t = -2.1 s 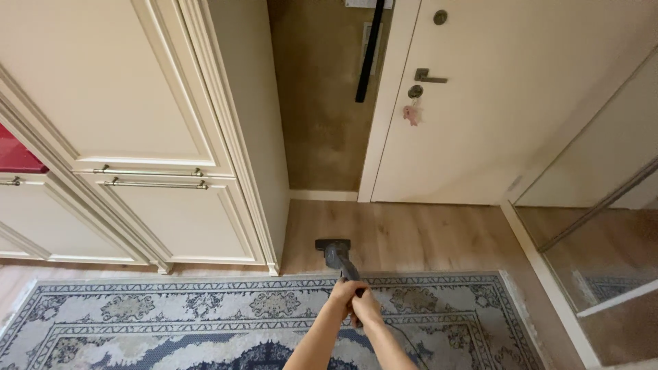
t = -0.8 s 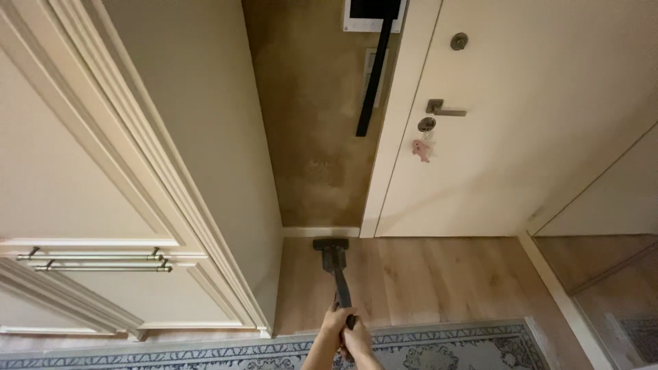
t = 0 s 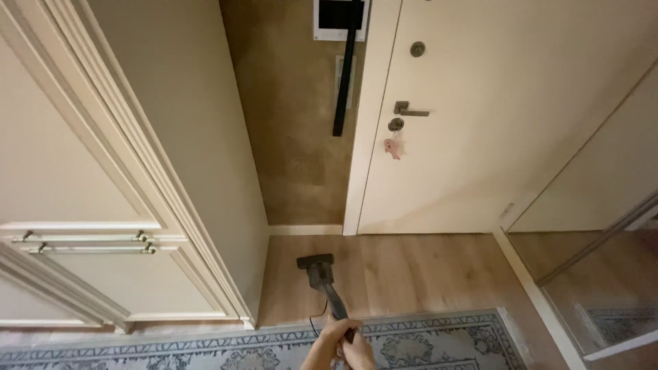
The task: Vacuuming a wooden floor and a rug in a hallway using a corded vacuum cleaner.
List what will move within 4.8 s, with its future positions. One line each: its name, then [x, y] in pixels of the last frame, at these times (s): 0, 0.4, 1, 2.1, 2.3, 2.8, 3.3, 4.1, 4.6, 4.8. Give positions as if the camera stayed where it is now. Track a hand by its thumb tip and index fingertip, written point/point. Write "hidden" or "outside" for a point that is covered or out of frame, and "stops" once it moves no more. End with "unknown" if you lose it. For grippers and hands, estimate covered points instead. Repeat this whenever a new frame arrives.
gray corded stick vacuum cleaner: [325, 282] [345, 300] [377, 312] [361, 255] [364, 251] [373, 266] [396, 298] [424, 324] [409, 294] [405, 280]
left hand: [358, 321]/[341, 311] [388, 334]/[376, 322] [416, 337]/[410, 334] [377, 269]/[377, 273] [383, 268]/[388, 274] [399, 283]/[398, 290] [438, 320]/[443, 329] [459, 338]/[461, 354] [449, 321]/[435, 312] [447, 309]/[436, 308]
right hand: [339, 333]/[349, 330] [371, 347]/[375, 355] [397, 346]/[399, 360] [371, 285]/[369, 294] [374, 282]/[373, 292] [393, 295]/[394, 307] [422, 328]/[426, 337] [447, 348]/[448, 361] [435, 327]/[440, 346] [432, 319]/[435, 336]

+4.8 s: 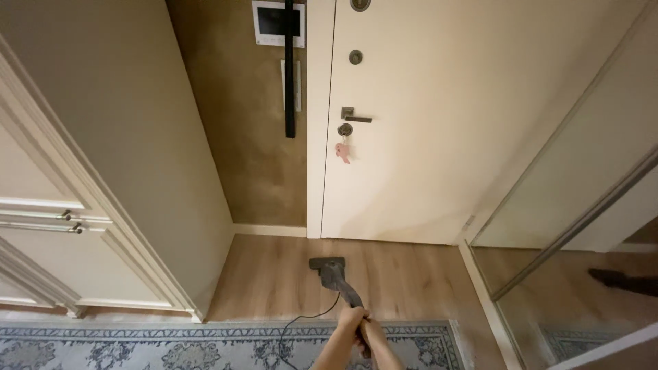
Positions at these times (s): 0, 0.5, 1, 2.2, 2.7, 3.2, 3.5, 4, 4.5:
gray corded stick vacuum cleaner: [336, 280] [335, 254] [334, 252] [365, 327] [365, 349] [364, 334] [358, 305] [358, 264] [357, 261]
left hand: [370, 310]/[364, 309] [359, 289]/[352, 287] [361, 284]/[350, 276] [403, 363]/[398, 367] [387, 361]/outside [382, 328]/[384, 350] [375, 288]/[381, 305] [371, 271]/[367, 288] [369, 272]/[375, 280]
right hand: [358, 320]/[357, 336] [349, 302]/[347, 318] [350, 289]/[348, 303] [390, 369]/outside outside [384, 356]/outside [381, 305]/[377, 318] [371, 281]/[371, 294] [372, 281]/[370, 290]

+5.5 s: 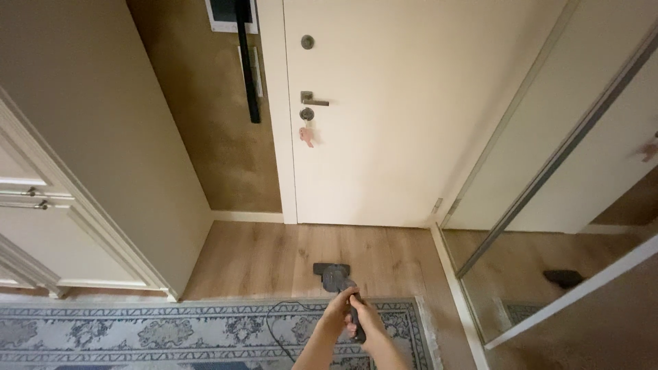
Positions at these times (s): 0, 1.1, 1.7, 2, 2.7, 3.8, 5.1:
gray corded stick vacuum cleaner: [338, 281] [339, 249] [337, 227] [339, 230] [382, 295] outside outside
left hand: [351, 288]/[359, 299] [347, 262]/[354, 266] [345, 240]/[352, 247] [350, 250]/[357, 253] [392, 313]/[399, 320] outside outside
right hand: [353, 296]/[348, 302] [346, 267]/[345, 275] [342, 247]/[342, 258] [350, 254]/[349, 263] [393, 325]/[390, 338] outside outside

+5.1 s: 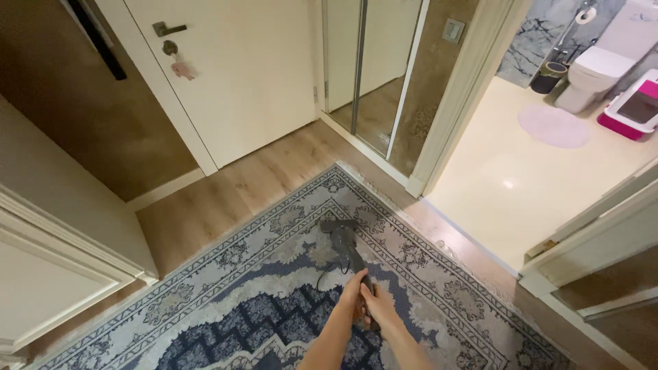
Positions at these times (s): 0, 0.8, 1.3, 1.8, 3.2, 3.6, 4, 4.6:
gray corded stick vacuum cleaner: [347, 245] [339, 194] [337, 186] [326, 204] [294, 270] [291, 274] [288, 263] [276, 252]
left hand: [364, 268]/[371, 281] [353, 217]/[358, 229] [349, 210]/[353, 222] [334, 232]/[337, 245] [297, 307]/[292, 312] [292, 305]/[297, 316] [285, 302]/[283, 314] [272, 279]/[271, 298]
right hand: [363, 284]/[361, 294] [352, 225]/[351, 233] [347, 216]/[347, 228] [331, 241]/[328, 252] [286, 328]/[279, 329] [286, 323]/[281, 329] [280, 307]/[274, 312] [267, 282]/[257, 290]

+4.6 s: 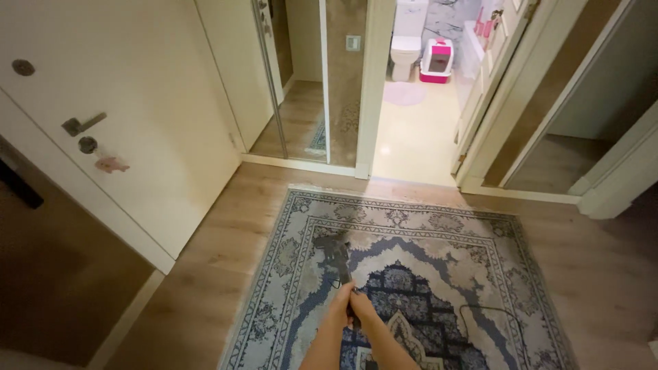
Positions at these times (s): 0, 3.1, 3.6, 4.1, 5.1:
gray corded stick vacuum cleaner: [338, 258] [343, 247] [344, 247] [351, 247] [339, 214]
left hand: [355, 279]/[363, 295] [363, 278]/[349, 264] [363, 272]/[348, 261] [366, 258]/[354, 262] [349, 220]/[349, 226]

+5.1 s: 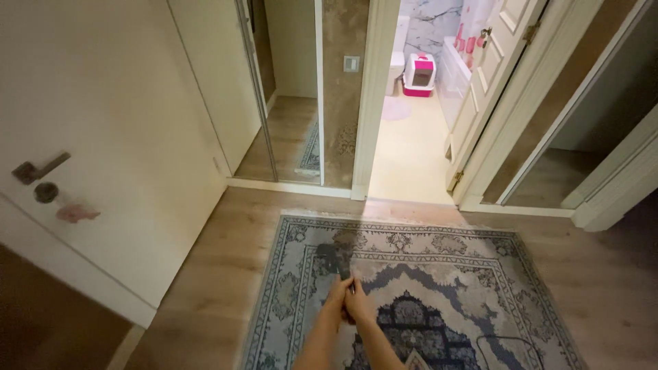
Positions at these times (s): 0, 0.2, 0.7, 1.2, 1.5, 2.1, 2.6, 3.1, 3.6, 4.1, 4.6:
gray corded stick vacuum cleaner: [339, 262] [338, 253] [337, 243] [339, 234] [341, 234] [349, 272] [380, 304] [380, 289] [381, 250] [382, 233] [383, 237]
left hand: [351, 271]/[351, 277] [346, 273]/[351, 277] [344, 263]/[348, 265] [348, 250]/[350, 250] [356, 253]/[357, 258] [373, 272]/[378, 278] [408, 306]/[412, 308] [403, 296]/[411, 302] [389, 268]/[390, 278] [387, 253]/[396, 260] [393, 253]/[402, 261]
right hand: [346, 284]/[355, 274] [341, 287]/[350, 274] [340, 277]/[350, 266] [345, 264]/[354, 253] [350, 263]/[359, 252] [367, 281]/[376, 269] [401, 315]/[412, 302] [396, 305]/[406, 294] [390, 276]/[402, 268] [387, 266]/[399, 258] [390, 268]/[401, 258]

